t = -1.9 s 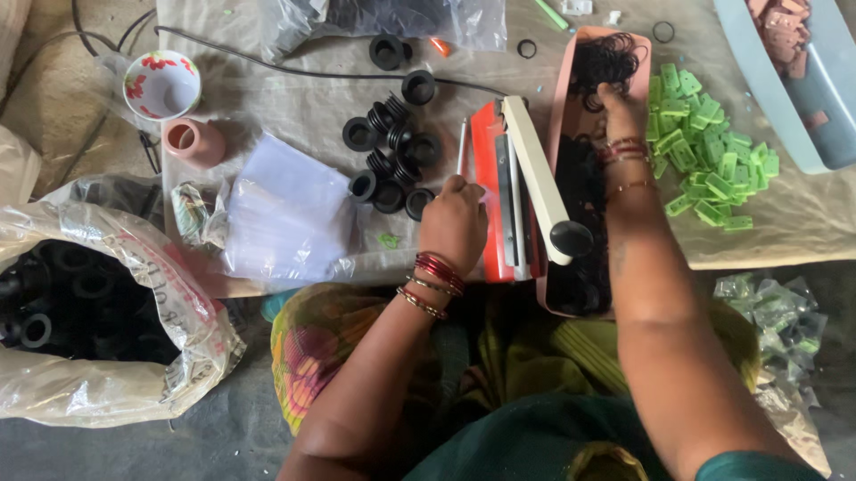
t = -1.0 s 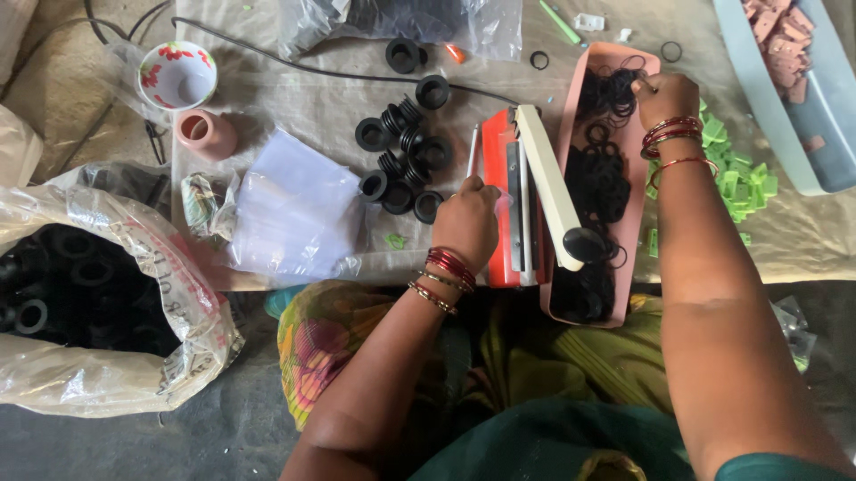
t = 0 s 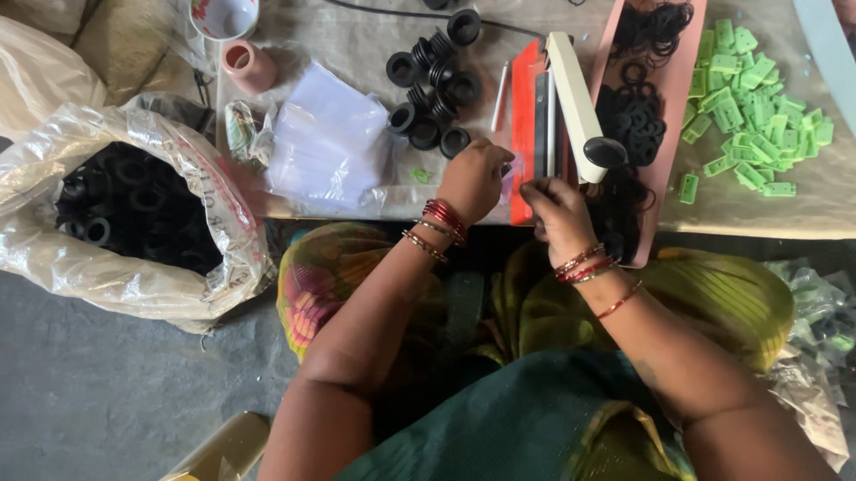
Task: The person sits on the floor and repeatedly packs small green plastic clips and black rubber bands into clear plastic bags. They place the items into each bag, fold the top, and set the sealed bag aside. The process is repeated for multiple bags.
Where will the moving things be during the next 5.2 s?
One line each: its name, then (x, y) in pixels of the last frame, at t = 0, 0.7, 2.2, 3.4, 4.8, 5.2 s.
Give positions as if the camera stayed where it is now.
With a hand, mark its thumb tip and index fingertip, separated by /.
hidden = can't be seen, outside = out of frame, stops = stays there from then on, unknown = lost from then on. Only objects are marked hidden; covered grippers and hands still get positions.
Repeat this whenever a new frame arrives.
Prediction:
small bunch of black rubber rings: (534, 191) (533, 179) (498, 172) (500, 164) hidden hidden
small bunch of green plastic clips: hidden hidden hidden (737, 185) (507, 179) (502, 179)
left hand: (496, 164)/(510, 156) (477, 170)/(491, 164) (483, 172)/(498, 155) (488, 165)/(498, 148) (497, 182)/(512, 160) (500, 183)/(511, 162)
right hand: (525, 190)/(527, 195) (519, 183)/(521, 183) (683, 176)/(690, 178) (691, 192)/(712, 173) (515, 193)/(515, 183) (510, 191)/(504, 184)

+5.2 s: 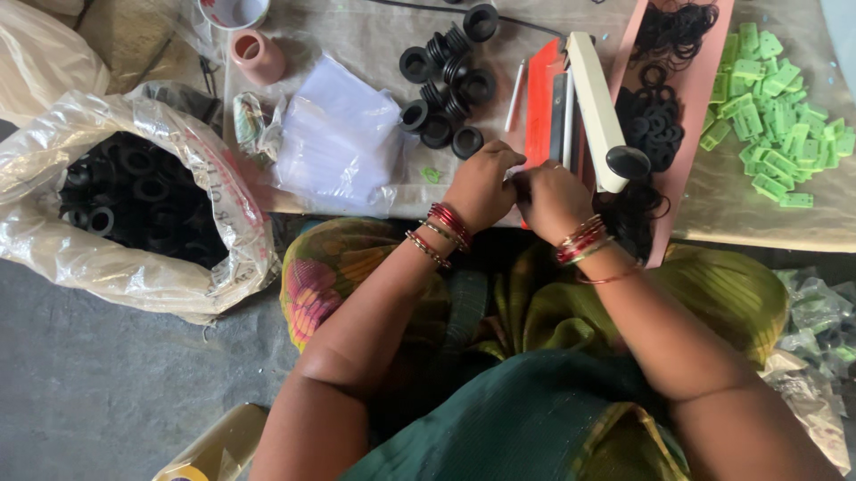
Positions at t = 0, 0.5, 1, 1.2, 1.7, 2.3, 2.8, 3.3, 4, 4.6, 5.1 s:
small bunch of black rubber rings: hidden hidden hidden hidden (509, 192) (476, 178) (469, 174) (470, 177) (469, 175) (462, 173) (476, 174)
small bunch of green plastic clips: (512, 178) (506, 177) (504, 175) (503, 174) (500, 172) (505, 176) (500, 176) (505, 180) (505, 188) (502, 194) (518, 177)
left hand: (510, 182)/(523, 160) (501, 184)/(519, 159) (502, 180)/(517, 157) (499, 177)/(516, 155) (504, 140)/(482, 115) (483, 179)/(497, 153) (479, 173)/(489, 151) (485, 180)/(495, 152) (495, 194)/(495, 148) (491, 179)/(489, 144) (499, 187)/(504, 168)
right hand: (520, 190)/(513, 184) (507, 225)/(509, 203) (503, 210)/(510, 200) (500, 217)/(508, 200) (503, 201)/(511, 196) (531, 214)/(525, 200) (514, 229)/(514, 203) (508, 230)/(516, 196) (495, 217)/(514, 181) (496, 220)/(509, 174) (509, 194)/(533, 166)

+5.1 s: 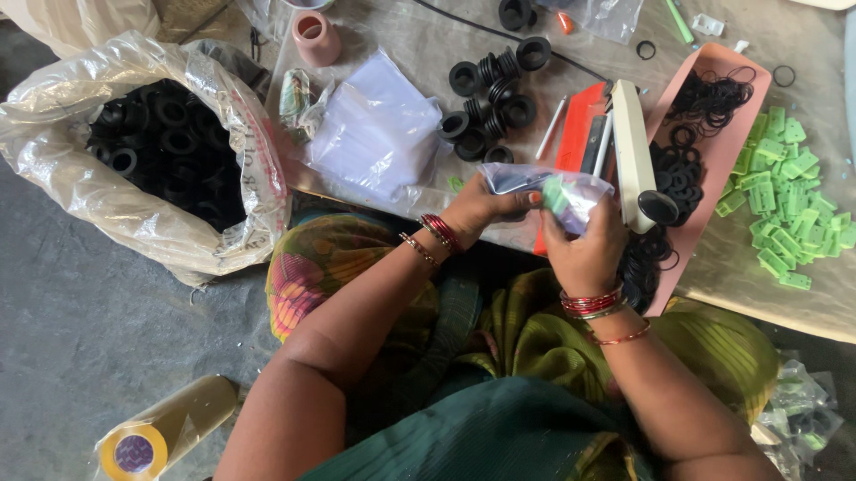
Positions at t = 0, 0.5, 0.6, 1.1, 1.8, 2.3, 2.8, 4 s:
clear plastic bag with parts: (547, 195) (535, 192) (535, 193) (521, 205) (518, 212) (559, 198) (566, 194) (513, 202)
small bunch of black rubber rings: (515, 184) (506, 187) (505, 188) (495, 196) (496, 211) (533, 186) (543, 188) hidden
small bunch of green plastic clips: (554, 195) (540, 191) (539, 195) (521, 208) (521, 217) (562, 209) (567, 202) hidden
left hand: (535, 200)/(540, 186) (526, 196)/(526, 178) (524, 196)/(526, 179) (512, 202)/(520, 181) (508, 200)/(510, 193) (544, 192)/(540, 182) (549, 185)/(528, 181) (503, 156)/(494, 156)
right hand: (543, 209)/(573, 186) (554, 207)/(572, 198) (559, 209)/(579, 198) (533, 228)/(534, 209) (553, 223)/(549, 197) (594, 217)/(598, 204) (594, 212)/(603, 190) (534, 235)/(544, 195)

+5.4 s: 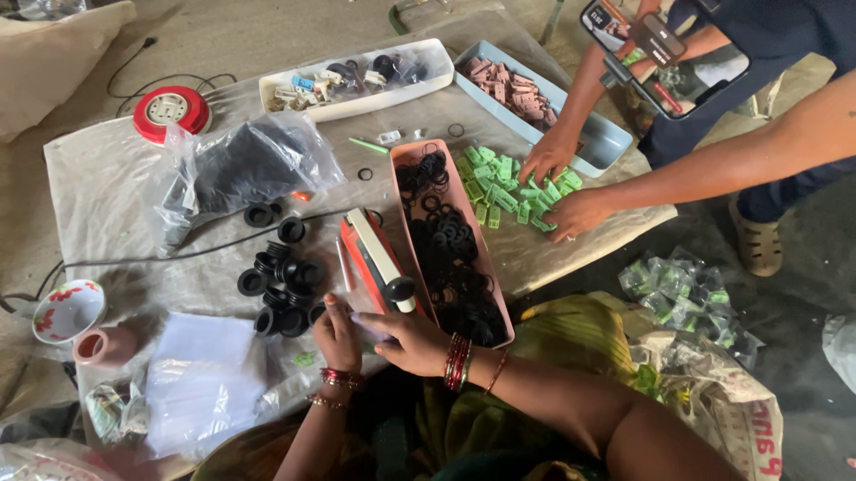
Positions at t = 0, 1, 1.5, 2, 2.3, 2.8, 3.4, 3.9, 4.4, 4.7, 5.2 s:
clear plastic bag with parts: (365, 327) (353, 319) (354, 322) (355, 318) (357, 321) (356, 322) (375, 325) (378, 330) (377, 364) (382, 384) (389, 329)
small bunch of black rubber rings: hidden hidden hidden hidden hidden hidden hidden hidden (373, 391) (377, 409) (374, 348)
small bunch of green plastic clips: hidden (358, 334) (357, 337) (358, 333) (360, 336) (360, 335) hidden hidden (385, 374) (387, 391) (390, 330)
left hand: (328, 298)/(352, 318) (300, 284)/(327, 314) (300, 283)/(330, 314) (304, 282)/(333, 311) (303, 284)/(331, 315) (303, 285)/(330, 315) (326, 291)/(353, 320) (348, 306)/(369, 331) (378, 367)/(378, 364) (388, 372)/(385, 368) (361, 335)/(366, 327)
right hand: (376, 351)/(353, 312) (671, 111)/(752, 13) (679, 102)/(713, 22) (678, 107)/(708, 31) (675, 107)/(699, 37) (679, 98)/(724, 2) (441, 400)/(425, 348) (393, 335)/(393, 337) (384, 348)/(382, 339) (375, 360)/(385, 352) (402, 299)/(409, 295)

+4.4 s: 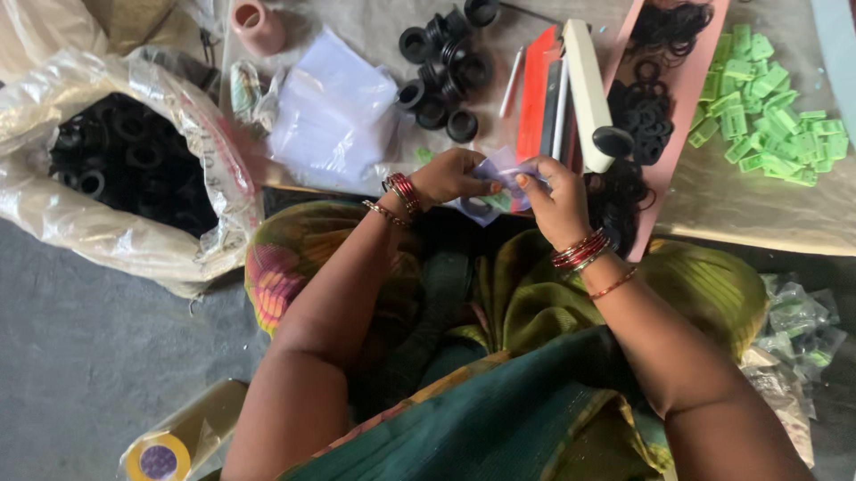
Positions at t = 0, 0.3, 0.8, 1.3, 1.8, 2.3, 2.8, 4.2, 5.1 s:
clear plastic bag with parts: (498, 187) (488, 207) (522, 162) (533, 151) (536, 147) (526, 142) (526, 142) (533, 160) (551, 184)
small bunch of black rubber rings: (477, 207) (468, 225) (494, 170) (511, 148) (508, 137) (506, 135) (507, 136) (513, 152) (520, 171)
small bunch of green plastic clips: (499, 200) (488, 216) (522, 163) (537, 153) (537, 148) (537, 147) (537, 146) (544, 163) (546, 185)
orange heat sealer with cream lever: (583, 99) (583, 99) (583, 99) (583, 99) (583, 99) (563, 114) (560, 110) (574, 103) (577, 99)
left hand: (499, 190)/(494, 187) (502, 201)/(495, 195) (500, 148)/(500, 144) (528, 144)/(518, 137) (530, 141)/(515, 134) (529, 142)/(511, 135) (527, 138)/(513, 133) (527, 152)/(519, 144) (525, 163)/(527, 158)
right hand: (517, 177)/(519, 167) (500, 182)/(511, 181) (557, 140)/(562, 142) (569, 134)/(575, 139) (675, 75)/(673, 66) (561, 149)/(585, 114) (559, 160)/(577, 124) (591, 110)/(608, 72) (585, 188)/(586, 173)

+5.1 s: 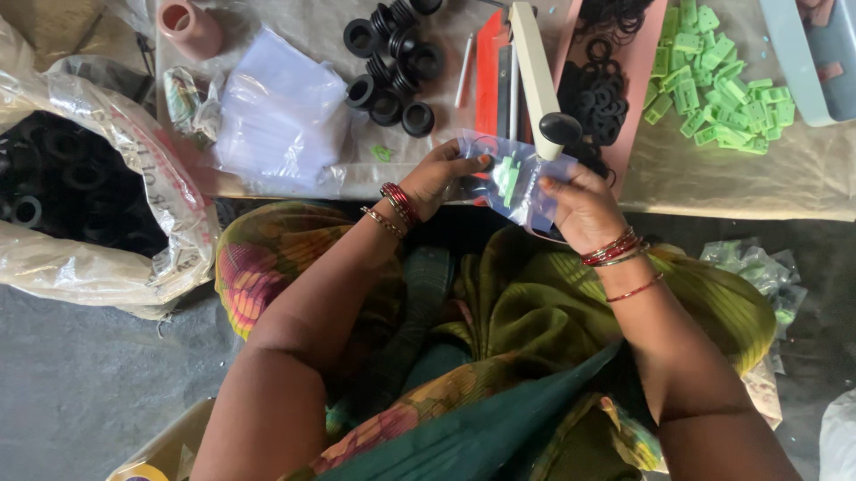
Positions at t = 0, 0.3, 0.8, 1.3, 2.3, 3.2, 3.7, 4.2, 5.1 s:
clear plastic bag with parts: (514, 178) (531, 180) outside hidden hidden hidden hidden hidden hidden
small bunch of black rubber rings: (481, 167) (498, 173) hidden hidden hidden hidden hidden hidden hidden
small bunch of green plastic clips: (508, 179) (525, 181) outside hidden hidden hidden hidden hidden hidden
empty clear plastic bag: hidden hidden hidden hidden hidden (380, 116) (440, 176) (408, 177) (423, 167)
left hand: (485, 159)/(488, 153) (499, 160)/(502, 154) (501, 146)/(501, 142) (571, 383)/(587, 366) (328, 117)/(332, 108) (348, 86)/(348, 73) (403, 180)/(405, 174) (421, 164)/(392, 154) (442, 172)/(425, 156)
right hand: (547, 179)/(546, 163) (570, 175)/(568, 169) outside outside (386, 162)/(384, 158) (403, 160)/(404, 149) (486, 162)/(487, 156) (423, 197)/(438, 161) (436, 183)/(453, 143)

